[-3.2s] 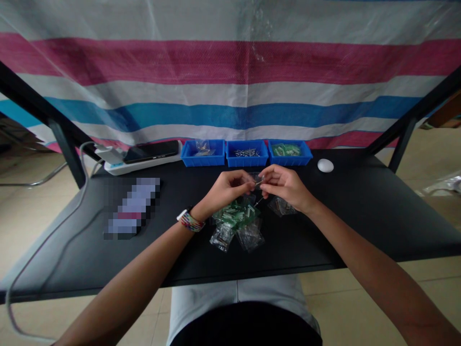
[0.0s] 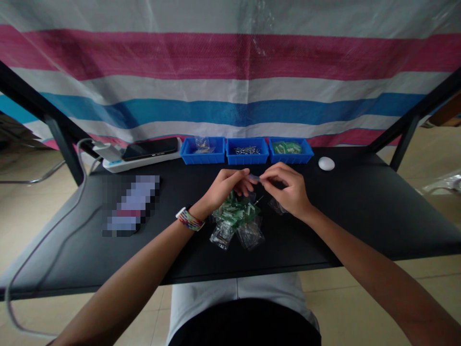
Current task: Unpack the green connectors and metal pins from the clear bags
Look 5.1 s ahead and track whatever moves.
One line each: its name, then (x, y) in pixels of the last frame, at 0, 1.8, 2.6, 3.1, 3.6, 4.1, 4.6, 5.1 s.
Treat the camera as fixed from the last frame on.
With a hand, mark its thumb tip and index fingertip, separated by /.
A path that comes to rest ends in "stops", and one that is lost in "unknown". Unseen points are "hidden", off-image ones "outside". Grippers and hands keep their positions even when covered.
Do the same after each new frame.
small clear bag of metal pins: (254, 179) (207, 150) hidden hidden hidden hidden hidden hidden
small clear bag of metal pins: hidden (278, 203) (278, 203) (278, 203) (278, 183) (245, 168) (248, 180) (249, 176)
left hand: (249, 170)/(252, 187) (204, 155)/(208, 143) (229, 171)/(235, 166) (237, 183)/(246, 183) (242, 179)/(245, 181) (250, 177)/(243, 179) (255, 187)/(245, 190) (252, 177)/(245, 188)

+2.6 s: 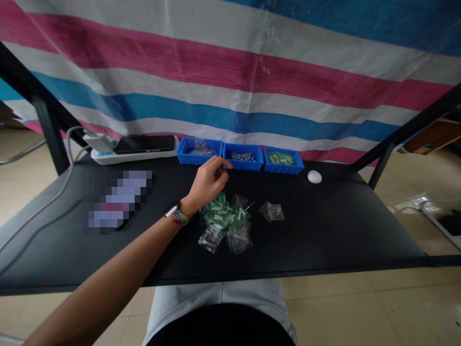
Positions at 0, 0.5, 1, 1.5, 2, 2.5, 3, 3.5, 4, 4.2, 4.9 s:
small clear bag of metal pins: (268, 211) (268, 211) (270, 192) (241, 175) (242, 187) stops
left hand: (224, 176)/(231, 172) (231, 188)/(240, 189) (236, 185)/(239, 187) (244, 184)/(237, 185) (249, 194)/(238, 196) (246, 184)/(238, 194) (245, 184)/(237, 194) (244, 185)/(236, 192) (251, 192)/(239, 193) (250, 188)/(240, 190) (247, 191)/(238, 192)

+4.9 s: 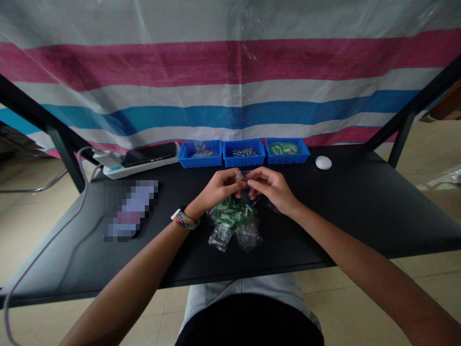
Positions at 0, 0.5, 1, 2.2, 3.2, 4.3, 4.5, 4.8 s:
small clear bag of metal pins: (243, 179) (245, 176) (249, 177) (242, 170) hidden hidden hidden hidden
small clear bag of metal pins: hidden hidden hidden (245, 199) (248, 181) (246, 177) stops
left hand: (249, 186)/(240, 188) (240, 168)/(245, 193) (247, 177)/(243, 185) (236, 170)/(235, 172) (226, 166)/(227, 167) (236, 171)/(240, 193) (241, 176)/(242, 192) (241, 179)/(241, 187)
right hand: (247, 183)/(248, 179) (251, 180)/(252, 179) (257, 174)/(252, 165) (257, 178)/(250, 173) (249, 184)/(254, 185) (249, 180)/(252, 179) (251, 182)/(247, 182) (253, 180)/(246, 174)

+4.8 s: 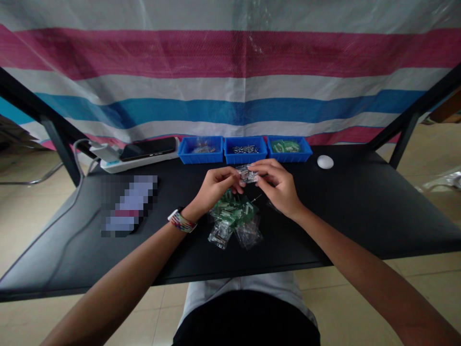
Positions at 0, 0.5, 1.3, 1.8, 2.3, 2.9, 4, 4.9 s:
small clear bag of metal pins: (247, 175) (247, 181) (247, 174) (247, 176) (246, 178) (246, 180) (202, 150) hidden
loose metal pin: (256, 197) (256, 197) (256, 197) hidden hidden hidden hidden (247, 176)
left hand: (243, 176)/(242, 184) (246, 182)/(244, 191) (246, 178)/(245, 186) (250, 180)/(243, 187) (250, 187)/(241, 190) (250, 190)/(240, 193) (203, 154)/(207, 158) (244, 179)/(240, 183)
right hand: (255, 177)/(248, 171) (248, 180)/(251, 180) (249, 183)/(247, 180) (249, 182)/(251, 165) (247, 185)/(248, 174) (246, 186)/(248, 176) (256, 190)/(256, 190) (254, 174)/(255, 178)

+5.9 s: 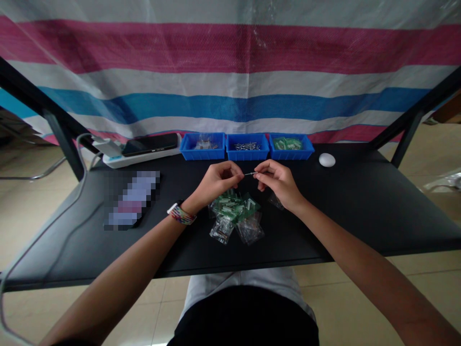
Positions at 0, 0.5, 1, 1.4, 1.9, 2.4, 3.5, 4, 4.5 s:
small clear bag of metal pins: (276, 201) (276, 201) (276, 201) (274, 203) (242, 171) (240, 169) (244, 172) (242, 169) (243, 167)
loose metal pin: (249, 173) (254, 163) (260, 149) hidden hidden hidden hidden hidden hidden
left hand: (247, 176)/(241, 179) (246, 177)/(240, 171) (236, 173)/(236, 170) (236, 176)/(238, 174) (239, 170)/(238, 170) (246, 174)/(238, 176) (244, 173)/(242, 179) (237, 163)/(240, 187) (243, 170)/(242, 174)
right hand: (254, 175)/(257, 173) (259, 163)/(265, 164) (268, 152)/(264, 153) (278, 203)/(279, 198) (250, 172)/(255, 164) (247, 174)/(249, 171) (247, 174)/(249, 172) (248, 173)/(247, 172) (254, 169)/(251, 155)

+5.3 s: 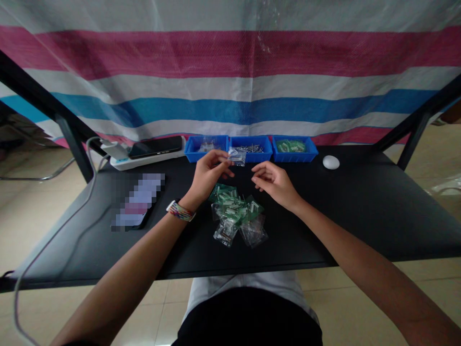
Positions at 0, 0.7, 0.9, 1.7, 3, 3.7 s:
small clear bag of metal pins: (237, 157) (208, 145) hidden hidden hidden hidden
clear bag of green connectors: (251, 209) (251, 205) (251, 188) (250, 173) stops
left hand: (232, 162)/(228, 159) (208, 154)/(212, 151) (225, 160)/(229, 164) (248, 175)/(240, 183) (247, 174)/(242, 181) (247, 174)/(236, 192)
right hand: (250, 179)/(252, 173) (250, 201)/(245, 188) (253, 183)/(252, 170) (252, 179)/(254, 175) (255, 172)/(256, 177) (255, 173)/(256, 173)

